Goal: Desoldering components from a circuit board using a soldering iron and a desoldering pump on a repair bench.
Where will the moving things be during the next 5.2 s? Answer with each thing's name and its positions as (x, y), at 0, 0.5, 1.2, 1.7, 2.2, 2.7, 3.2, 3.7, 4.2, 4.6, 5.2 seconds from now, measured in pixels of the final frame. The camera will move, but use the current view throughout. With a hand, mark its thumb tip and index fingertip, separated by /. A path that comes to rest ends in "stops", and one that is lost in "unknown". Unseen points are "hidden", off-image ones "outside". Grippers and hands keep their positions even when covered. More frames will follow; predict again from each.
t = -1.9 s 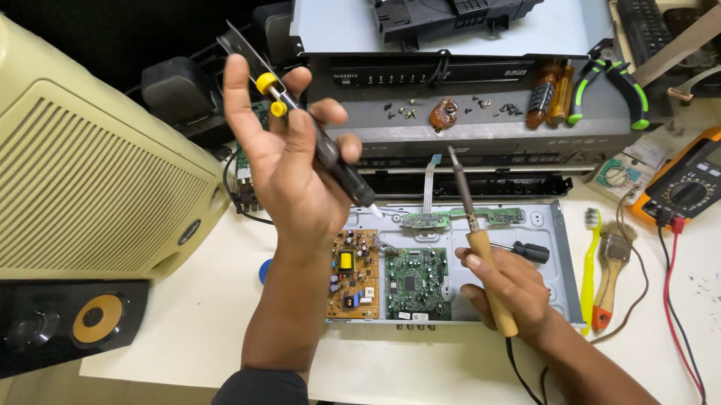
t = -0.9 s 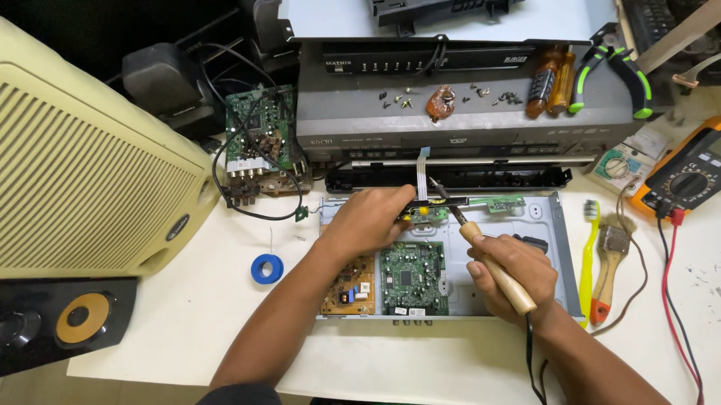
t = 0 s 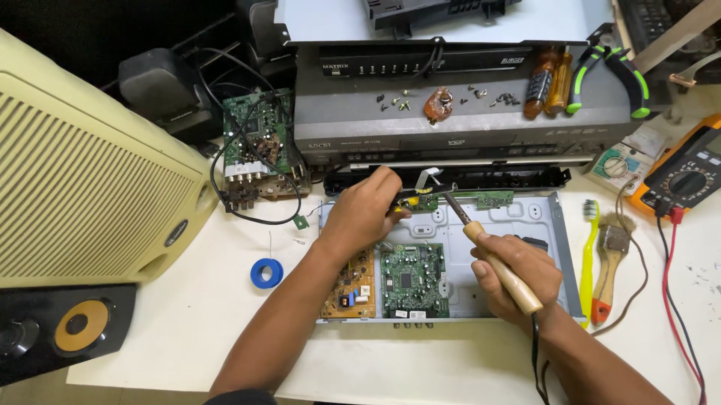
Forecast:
black and yellow desoldering pump: (410, 196) (357, 167) (345, 185) (363, 195) (368, 199) (367, 199) (369, 199) (372, 196) (346, 186) (367, 184) (357, 172)
wooden-handled soldering iron: (482, 241) (477, 264) (467, 270) (470, 266) (466, 264) (467, 261) (467, 262) (477, 264) stops
left hand: (402, 213)/(397, 193) (368, 175)/(381, 159) (356, 191)/(362, 175) (382, 203)/(382, 189) (383, 208)/(384, 194) (382, 207)/(383, 192) (384, 206)/(385, 191) (383, 206)/(386, 188) (352, 194)/(321, 149) (384, 191)/(302, 153) (364, 170)/(291, 132)
right hand: (476, 259)/(478, 239) (481, 282)/(481, 260) (463, 284)/(464, 263) (466, 278)/(468, 261) (464, 277)/(466, 258) (463, 273)/(466, 256) (463, 274)/(465, 257) (475, 275)/(479, 256) stops

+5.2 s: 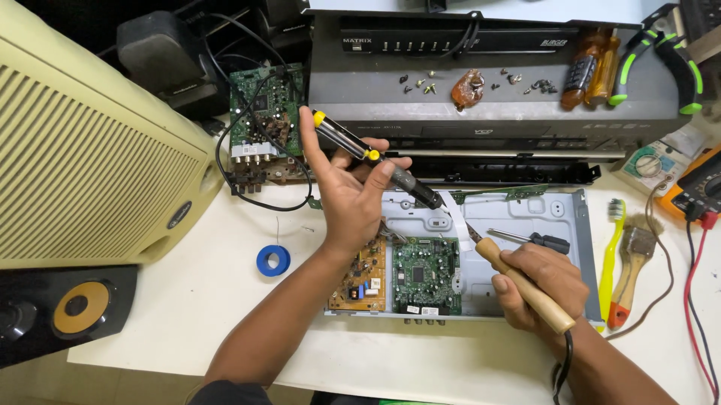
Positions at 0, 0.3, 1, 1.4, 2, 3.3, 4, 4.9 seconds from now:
black and yellow desoldering pump: (379, 161) (367, 155) (383, 159) (368, 167) (363, 177) (372, 183) (376, 192) (279, 198)
wooden-handled soldering iron: (504, 264) (503, 265) (500, 262) (494, 268) (478, 264) (481, 263) (485, 264) (491, 269)
left hand: (387, 159)/(307, 114) (369, 154)/(334, 127) (395, 167)/(320, 123) (383, 173)/(363, 153) (361, 180)/(358, 161) (389, 183)/(381, 174) (393, 188)/(384, 183) (187, 187)/(287, 207)
right hand: (500, 277)/(505, 257) (500, 276)/(505, 257) (498, 276)/(503, 256) (490, 279)/(493, 258) (473, 279)/(476, 260) (476, 282)/(479, 262) (480, 279)/(483, 260) (491, 287)/(496, 263)

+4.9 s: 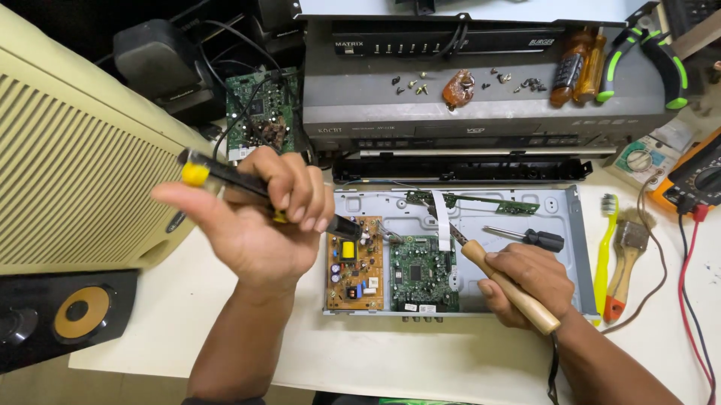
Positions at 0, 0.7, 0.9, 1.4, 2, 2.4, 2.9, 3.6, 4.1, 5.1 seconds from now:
black and yellow desoldering pump: (274, 196) (348, 194) (364, 203) (297, 197) (320, 200) (295, 197) (280, 197) (308, 204) (290, 196) (263, 188)
left hand: (184, 186)/(281, 205) (369, 182)/(355, 161) (345, 163)/(373, 184) (285, 188)/(289, 173) (291, 162)/(306, 158) (223, 187)/(307, 159) (269, 189)/(263, 168) (276, 184)/(278, 168) (221, 188)/(303, 179) (249, 181)/(266, 175)

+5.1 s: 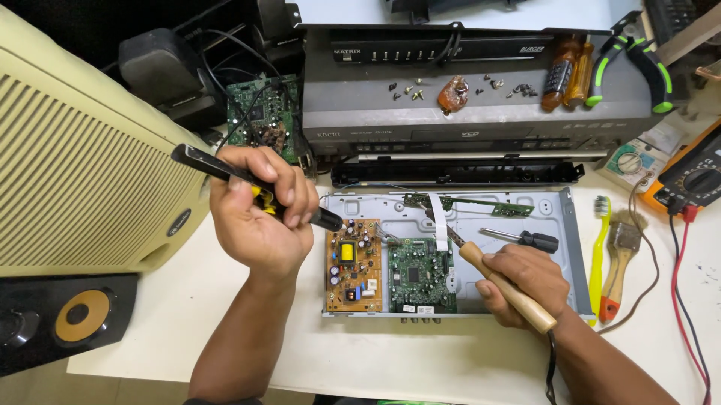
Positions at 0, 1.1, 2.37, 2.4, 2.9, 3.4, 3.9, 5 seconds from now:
black and yellow desoldering pump: (265, 189) (250, 199) (268, 171) (269, 170) (349, 179) (367, 176) (369, 171) (356, 175)
wooden-handled soldering iron: (482, 266) (481, 265) (480, 264) (481, 263) (501, 246) (495, 238) (500, 244) (503, 243)
left hand: (251, 182)/(267, 176) (238, 199)/(216, 162) (254, 174)/(277, 142) (260, 175)/(283, 141) (366, 174)/(372, 161) (392, 181)/(385, 150) (377, 169)/(380, 155) (374, 173)/(359, 164)
right hand: (483, 283)/(487, 259) (481, 282)/(486, 259) (480, 281)/(484, 259) (480, 280)/(484, 259) (498, 265)/(505, 241) (491, 251)/(500, 233) (503, 256)/(507, 240) (510, 258)/(514, 237)

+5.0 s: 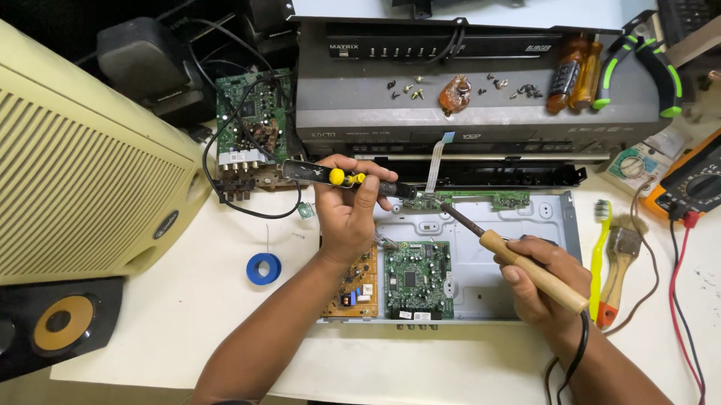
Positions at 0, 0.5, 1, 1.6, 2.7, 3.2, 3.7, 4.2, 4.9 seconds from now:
black and yellow desoldering pump: (353, 180) (358, 184) (350, 187) (356, 184) (356, 183) (358, 184) (387, 197) (413, 188) (406, 183)
wooden-handled soldering iron: (504, 251) (501, 252) (494, 256) (489, 257) (487, 255) (487, 256) (510, 257) (513, 255) (498, 257)
left hand: (372, 178)/(355, 168) (372, 187)/(363, 174) (362, 189)/(354, 176) (368, 192)/(361, 175) (373, 190)/(366, 174) (375, 191)/(368, 175) (406, 204)/(398, 185) (431, 196)/(429, 179) (427, 192)/(422, 175)
right hand: (511, 267)/(515, 245) (505, 273)/(510, 246) (493, 274)/(498, 250) (489, 281)/(493, 252) (488, 282)/(491, 251) (487, 281)/(491, 252) (514, 278)/(520, 249) (516, 276)/(522, 246) (499, 277)/(502, 253)

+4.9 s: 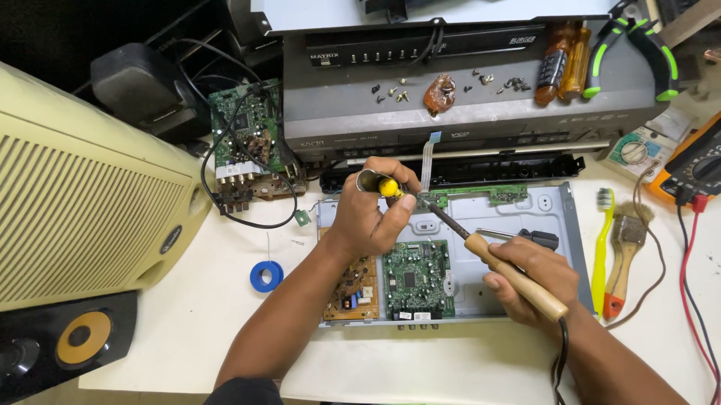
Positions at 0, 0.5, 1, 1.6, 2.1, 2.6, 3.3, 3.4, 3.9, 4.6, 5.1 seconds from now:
black and yellow desoldering pump: (390, 189) (390, 188) (389, 188) (389, 188) (394, 189) (219, 260) (173, 231) (179, 230) (227, 184) (201, 169) (186, 158)
left hand: (411, 197)/(405, 180) (414, 195)/(406, 182) (413, 194)/(406, 182) (414, 195)/(406, 182) (413, 198)/(409, 182) (298, 245)/(230, 219) (238, 219)/(187, 159) (242, 220)/(186, 148) (271, 180)/(50, 145) (232, 169)/(50, 159) (238, 174)/(151, 163)

